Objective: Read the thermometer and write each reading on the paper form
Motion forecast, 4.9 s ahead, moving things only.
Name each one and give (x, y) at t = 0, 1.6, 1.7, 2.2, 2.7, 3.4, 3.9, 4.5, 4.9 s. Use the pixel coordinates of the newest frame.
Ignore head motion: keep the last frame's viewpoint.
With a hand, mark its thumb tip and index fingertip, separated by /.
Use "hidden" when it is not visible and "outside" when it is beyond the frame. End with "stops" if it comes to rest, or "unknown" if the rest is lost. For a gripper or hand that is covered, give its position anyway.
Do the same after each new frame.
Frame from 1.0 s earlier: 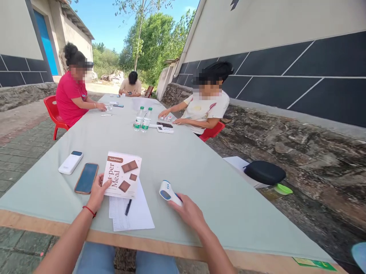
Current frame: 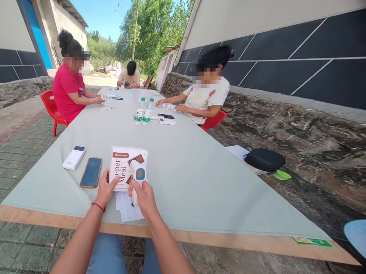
white Super Meal box: (127, 168) (130, 146) (130, 151) stops
white and blue infrared thermometer: (138, 179) (178, 193) stops
black pen: hidden (132, 188) (139, 179) (153, 180) stops
left hand: (118, 175)/(113, 168) (120, 159)/(113, 152) (120, 168)/(114, 160) (133, 189)/(132, 184) stops
right hand: (131, 178)/(130, 183) (144, 182)/(142, 186) (146, 180)/(144, 182) (140, 181)/(140, 182) stops

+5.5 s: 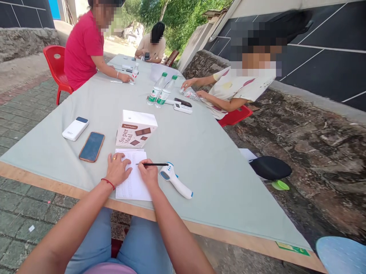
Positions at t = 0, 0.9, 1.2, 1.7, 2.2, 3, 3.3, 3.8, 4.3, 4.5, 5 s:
white Super Meal box: (136, 130) (136, 130) (130, 137) (128, 137) (127, 138) (128, 138) (127, 138) (134, 129) (138, 128) stops
white and blue infrared thermometer: (175, 180) (170, 173) (172, 167) (139, 161) (135, 161) (141, 160) (155, 159) (167, 166) (176, 175) stops
black pen: (152, 164) (133, 168) (133, 168) (133, 168) (133, 168) (133, 168) (133, 168) (133, 168) (133, 168) (130, 169) (166, 161)
left hand: (130, 168)/(130, 164) (128, 137)/(121, 125) (120, 141)/(115, 135) (118, 143)/(116, 140) (118, 144)/(116, 140) (119, 145)/(117, 140) (118, 144)/(116, 139) (124, 139)/(119, 131) (121, 147)/(114, 135) (128, 164)/(124, 150) (128, 164)/(127, 154)
right hand: (141, 164)/(140, 165) (168, 179)/(168, 173) (164, 171)/(163, 168) (129, 161)/(129, 168) (126, 161)/(125, 167) (127, 161)/(128, 167) (132, 162)/(129, 164) (165, 173)/(166, 167) (141, 161)/(135, 157) (139, 163)/(136, 164) (148, 159)/(148, 161)

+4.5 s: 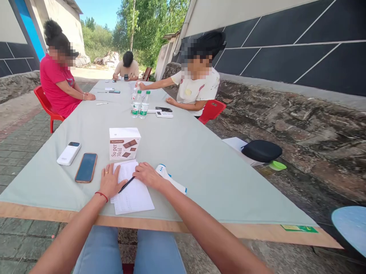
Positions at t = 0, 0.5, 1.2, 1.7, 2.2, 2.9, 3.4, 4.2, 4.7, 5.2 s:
white and blue infrared thermometer: (170, 179) (170, 179) (170, 179) (170, 179) (170, 179) (170, 179) (170, 179) (170, 179) (164, 174) (141, 159)
black pen: (127, 184) (155, 171) (143, 177) (144, 177) (143, 177) (144, 176) (143, 176) (138, 183) (132, 177) (132, 177)
right hand: (135, 177)/(134, 178) (141, 171)/(142, 173) (135, 178)/(134, 180) (135, 178)/(135, 180) (135, 178)/(135, 180) (136, 178)/(135, 180) (136, 178)/(136, 180) (149, 177)/(143, 167) (166, 182)/(165, 178) (133, 163)/(134, 166)

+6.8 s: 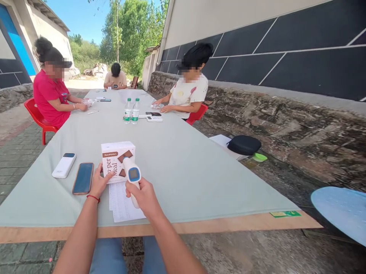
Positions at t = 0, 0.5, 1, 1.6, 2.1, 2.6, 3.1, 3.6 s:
white Super Meal box: (118, 161) hidden hidden (118, 153) stops
white and blue infrared thermometer: (133, 179) (155, 177) (172, 183) stops
black pen: (130, 183) (130, 183) (130, 183) (148, 172) (139, 182) stops
right hand: (126, 183)/(129, 188) (154, 185)/(153, 179) (150, 180)/(143, 174) (146, 177)/(146, 178) (135, 183)/(134, 184) stops

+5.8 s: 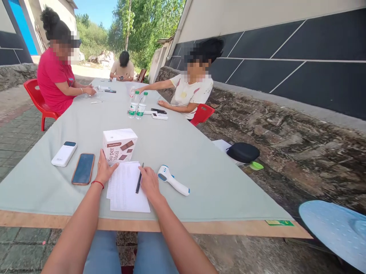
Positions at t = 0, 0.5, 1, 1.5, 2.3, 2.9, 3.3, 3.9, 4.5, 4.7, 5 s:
white Super Meal box: (120, 147) (124, 148) (116, 165) (113, 171) (114, 172) (113, 171) (123, 143) (129, 144) stops
white and blue infrared thermometer: (173, 180) (168, 177) (159, 181) (132, 181) (128, 180) (147, 189) (171, 182) (162, 177) (177, 183) stops
black pen: (140, 179) (142, 178) (142, 178) (142, 178) (142, 178) (142, 178) (142, 178) (142, 178) (160, 170) (155, 178) (148, 178)
left hand: (117, 163)/(101, 148) (120, 165)/(108, 152) (107, 172)/(102, 167) (109, 181)/(105, 171) (109, 181)/(106, 172) (107, 181)/(103, 171) (116, 154)/(108, 144) (115, 167)/(105, 154) (127, 190)/(125, 179) (129, 190)/(127, 179) unknown
right hand: (147, 176)/(138, 167) (171, 183)/(170, 177) (152, 183)/(148, 183) (122, 181)/(121, 184) (119, 180)/(118, 182) (130, 192)/(131, 196) (156, 188)/(154, 187) (160, 177)/(153, 171) (147, 168)/(146, 167) (139, 174)/(137, 171) (135, 177)/(134, 178)

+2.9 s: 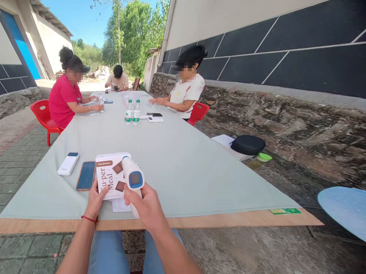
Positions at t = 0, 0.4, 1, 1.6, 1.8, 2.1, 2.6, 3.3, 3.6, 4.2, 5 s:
white Super Meal box: (112, 176) (119, 150) (124, 150) stops
white and blue infrared thermometer: (134, 183) (160, 179) (161, 178) (175, 183) stops
black pen: (138, 179) (138, 179) (138, 179) (153, 170) (149, 178) (144, 179) stops
left hand: (109, 186)/(105, 177) (115, 160)/(108, 153) (117, 173)/(106, 162) (130, 194)/(127, 184) (131, 194)/(129, 184) unknown
right hand: (124, 190)/(127, 194) (150, 186)/(150, 187) (160, 179)/(153, 174) (146, 171)/(145, 171) (139, 177)/(137, 175) (135, 181)/(135, 181) stops

